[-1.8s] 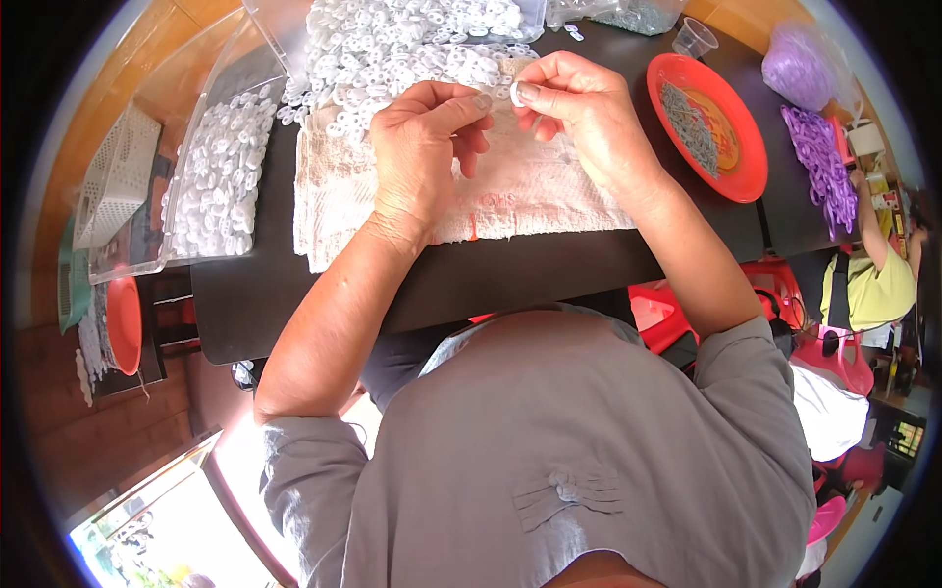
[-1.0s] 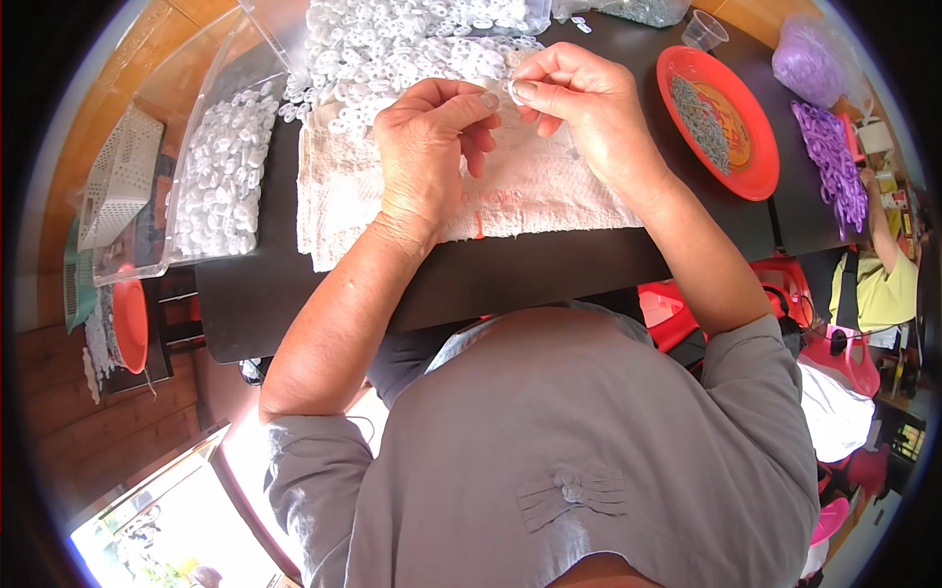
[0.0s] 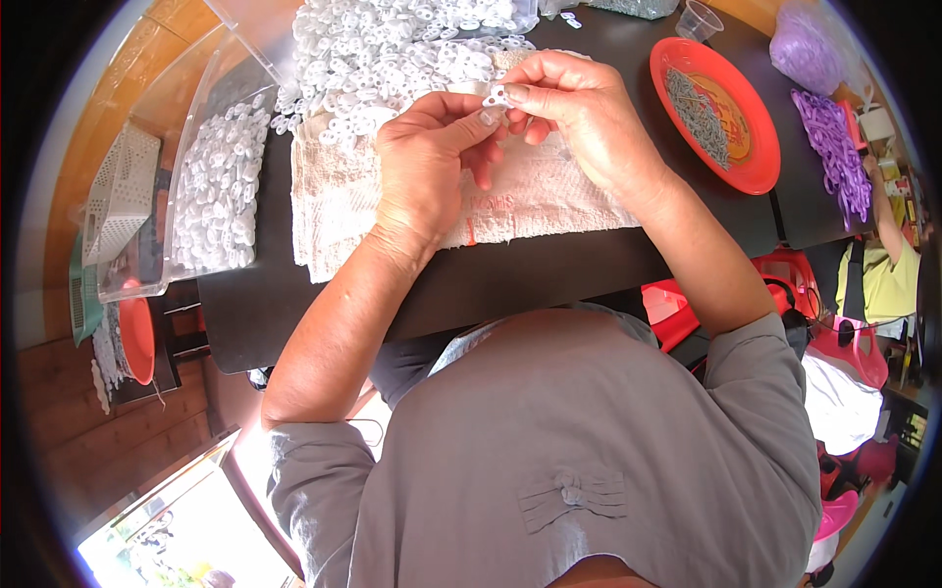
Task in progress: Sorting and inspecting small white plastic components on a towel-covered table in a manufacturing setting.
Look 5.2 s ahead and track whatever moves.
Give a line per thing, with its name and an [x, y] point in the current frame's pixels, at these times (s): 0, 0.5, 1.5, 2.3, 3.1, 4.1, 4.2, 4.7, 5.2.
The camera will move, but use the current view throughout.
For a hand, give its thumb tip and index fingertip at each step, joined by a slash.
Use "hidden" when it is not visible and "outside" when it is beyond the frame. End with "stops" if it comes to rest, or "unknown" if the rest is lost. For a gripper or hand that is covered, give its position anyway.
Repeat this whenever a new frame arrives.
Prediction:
small white plastic component: [496, 96] [489, 104] [497, 119] hidden [513, 114] [101, 198] hidden hidden hidden
left hand: [487, 111]/[487, 108] [490, 112]/[484, 117] [440, 100]/[445, 93] [453, 107]/[457, 101] [526, 136]/[514, 104] [91, 190]/[80, 194] [119, 170]/[104, 167] [537, 144]/[536, 137] [534, 143]/[532, 135]
right hand: [513, 90]/[502, 96] [506, 97]/[497, 104] [510, 117]/[515, 111] [522, 132]/[510, 127] [525, 103]/[526, 123] [566, 152]/[567, 149] [570, 149]/[568, 146] [578, 149]/[576, 143] [556, 131]/[563, 132]

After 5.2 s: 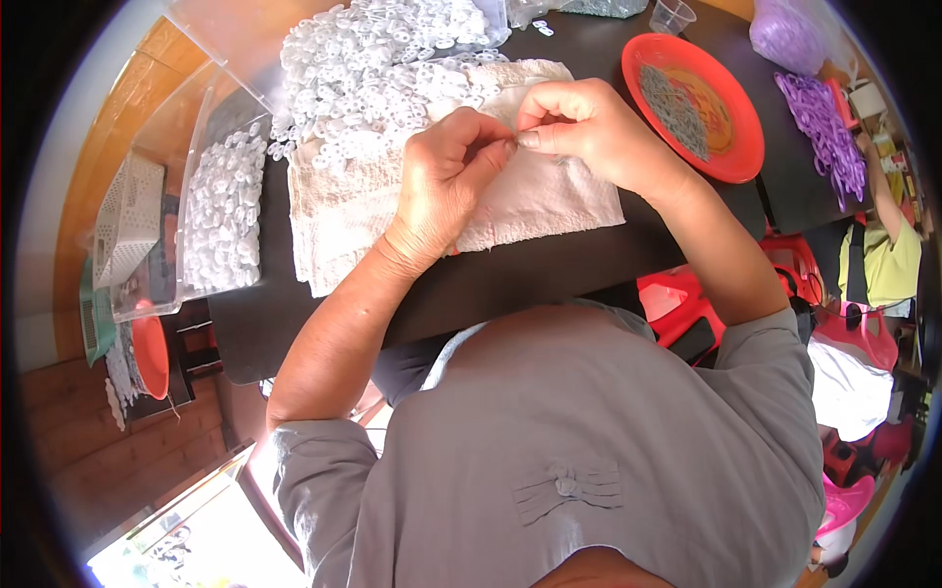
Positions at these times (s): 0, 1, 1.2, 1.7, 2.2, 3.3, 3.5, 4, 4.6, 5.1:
thin metal pin: [515, 138] [504, 147] [502, 144] [499, 139] [496, 130] hidden hidden [515, 130] [512, 140] [507, 132]
left hand: [508, 153]/[505, 145] [490, 139]/[496, 146] [486, 137]/[493, 144] [487, 142]/[491, 143] [480, 136]/[488, 139] [478, 129]/[483, 123] [490, 137]/[494, 132] [500, 133]/[506, 135] [499, 135]/[506, 144] [487, 130]/[499, 147]
right hand: [528, 139]/[535, 139] [512, 132]/[512, 135] [512, 118]/[514, 125] [512, 134]/[517, 130] [510, 132]/[510, 122] [583, 151]/[574, 150] [572, 139]/[565, 135] [528, 130]/[521, 121] [535, 135]/[497, 111] [529, 124]/[503, 100]

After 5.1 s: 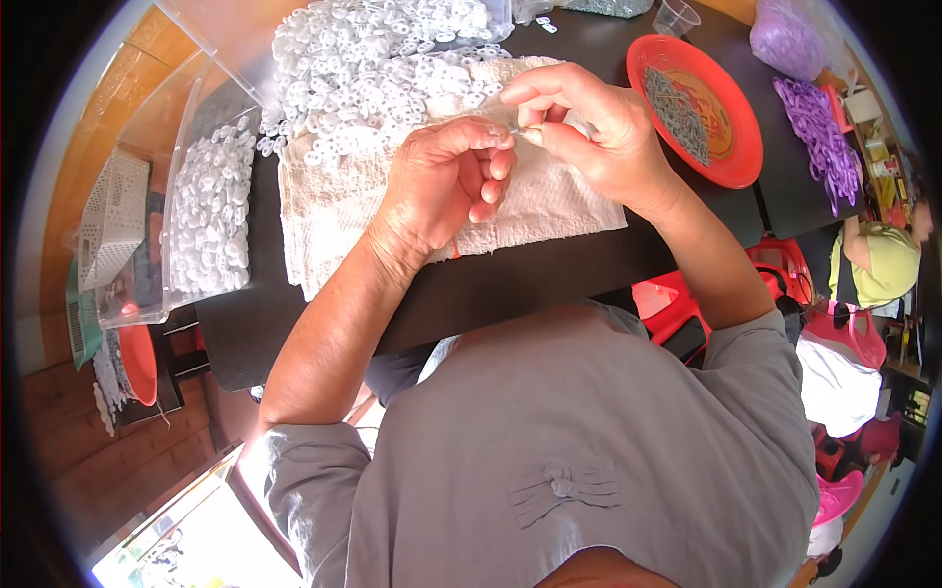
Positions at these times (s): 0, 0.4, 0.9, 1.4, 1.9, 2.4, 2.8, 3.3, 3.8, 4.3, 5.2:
thin metal pin: [514, 132] [508, 125] [509, 128] [516, 128] [508, 131] [503, 119] [442, 117] [463, 99] [462, 102] [465, 99] [468, 92]
left hand: [493, 129]/[503, 147] [490, 122]/[502, 138] [488, 126]/[499, 146] [491, 127]/[502, 150] [490, 127]/[500, 148] [473, 105]/[476, 122] [390, 118]/[382, 116] [398, 137]/[393, 127] [426, 123]/[419, 126] [450, 104]/[456, 107] [456, 99]/[459, 102]
right hand: [536, 125]/[512, 99] [524, 127]/[522, 116] [524, 130]/[524, 119] [534, 124]/[530, 112] [536, 120]/[530, 108] [518, 118]/[517, 113] [456, 115]/[454, 119] [477, 102]/[474, 103] [474, 104]/[474, 106] [477, 101]/[474, 105] [482, 89]/[481, 90]

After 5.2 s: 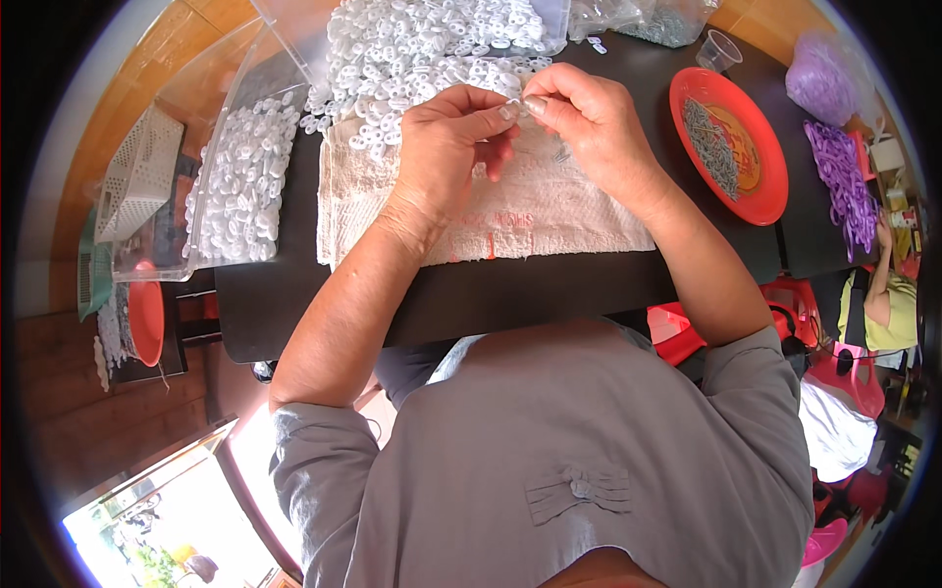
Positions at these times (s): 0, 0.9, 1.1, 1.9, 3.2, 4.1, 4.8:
small white plastic component: hidden hidden hidden hidden [364, 140] [541, 101] [529, 109]
left hand: [509, 107]/[511, 110] [511, 108]/[505, 114] [509, 110]/[505, 114] [522, 118]/[517, 122] [556, 148]/[566, 133] [512, 113]/[511, 113] [517, 113]/[517, 117]
right hand: [535, 101]/[534, 101] [538, 105]/[538, 102] [538, 106]/[538, 103] [543, 116]/[530, 115] [404, 138]/[397, 136] [550, 102]/[536, 92] [541, 109]/[527, 100]

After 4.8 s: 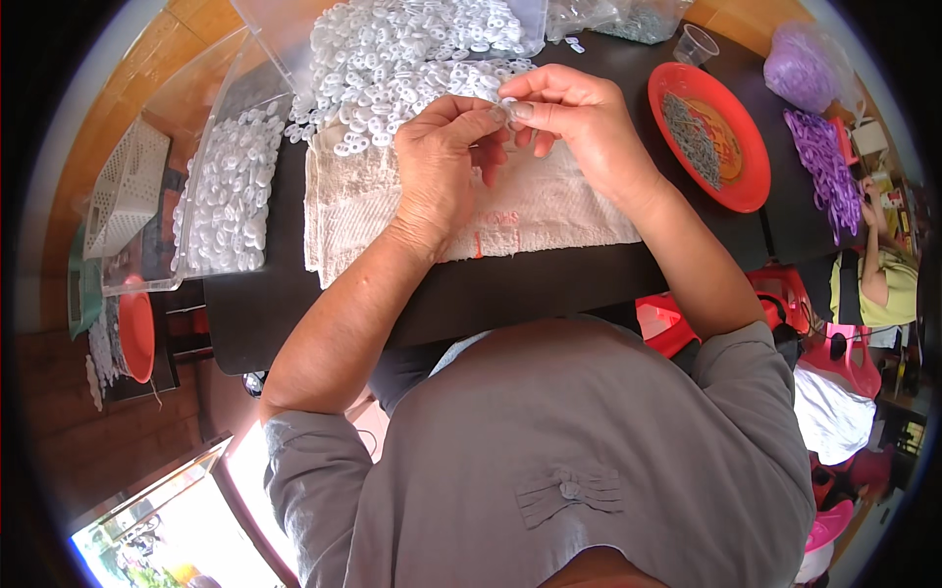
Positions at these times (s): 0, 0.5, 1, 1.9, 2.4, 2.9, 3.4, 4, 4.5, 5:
right hand: [520, 107]/[506, 99] [532, 99]/[522, 104] [519, 116]/[514, 122] [519, 112]/[519, 119] stops

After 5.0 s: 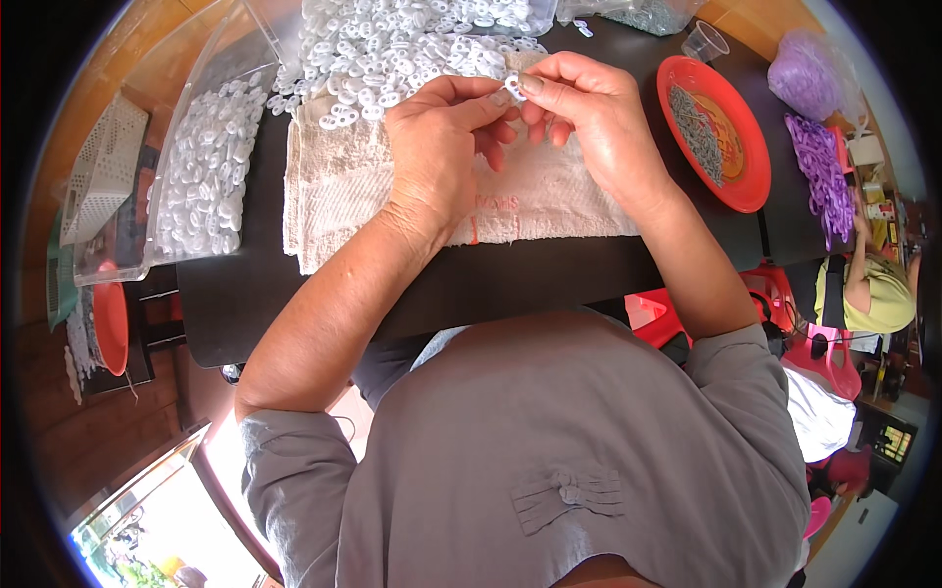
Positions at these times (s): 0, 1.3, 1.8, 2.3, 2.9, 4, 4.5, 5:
small white plastic component: [514, 87] [511, 92] [512, 89] hidden hidden [541, 92] [546, 119] [193, 23]
left hand: [499, 94]/[499, 91] [503, 101]/[506, 105] [500, 101]/[500, 100] [464, 85]/[469, 80] [464, 93]/[469, 89] [544, 116]/[534, 86] [557, 139]/[544, 116] [184, 49]/[183, 46]
right hand: [529, 81]/[519, 92] [522, 84]/[517, 99] [524, 84]/[518, 95] [522, 90]/[531, 83] [522, 93]/[529, 90] [549, 82]/[555, 107] [560, 106]/[557, 127] [524, 87]/[523, 93]

